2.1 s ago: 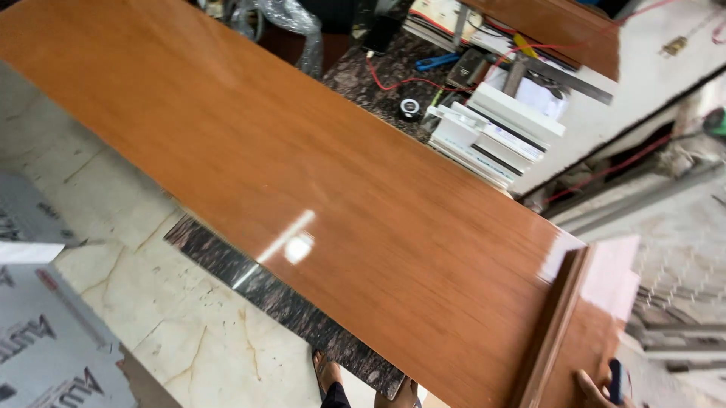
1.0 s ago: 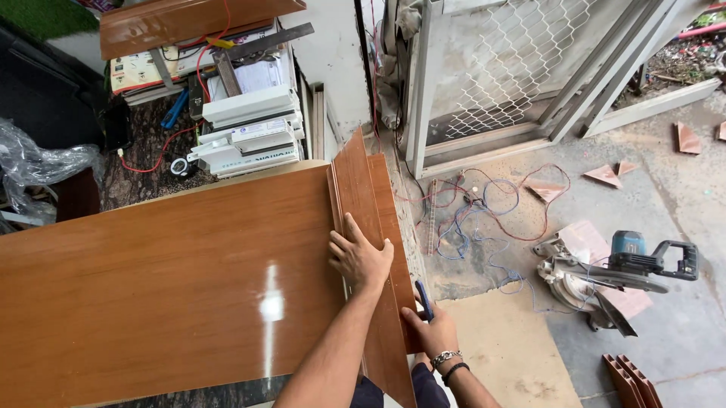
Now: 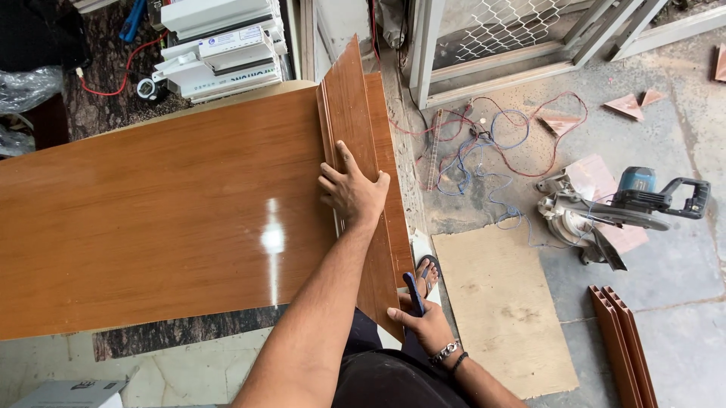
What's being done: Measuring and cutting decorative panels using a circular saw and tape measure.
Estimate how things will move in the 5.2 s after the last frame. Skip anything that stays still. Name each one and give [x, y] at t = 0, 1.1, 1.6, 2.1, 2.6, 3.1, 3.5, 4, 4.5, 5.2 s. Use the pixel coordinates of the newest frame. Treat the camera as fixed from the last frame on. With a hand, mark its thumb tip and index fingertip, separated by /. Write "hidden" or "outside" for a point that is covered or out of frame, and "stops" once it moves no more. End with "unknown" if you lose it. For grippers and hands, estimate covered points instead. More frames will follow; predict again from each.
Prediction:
blue utility knife: [414, 294] [419, 289] [418, 288] [418, 289] [477, 262] [430, 111] [384, 85] [383, 86] [383, 84] [403, 185]
left hand: [383, 176]/[337, 142] [383, 174]/[336, 140] [384, 173]/[337, 140] [383, 174]/[337, 141] [383, 173]/[337, 142] [377, 158]/[337, 143] stops
right hand: [389, 313]/[397, 300] [401, 301]/[401, 295] [400, 301]/[400, 295] [399, 301]/[400, 296] [469, 255]/[452, 259] [411, 94]/[401, 100] [372, 77]/[372, 73] [370, 78]/[372, 74] [370, 77]/[371, 73] [391, 177]/[387, 166]

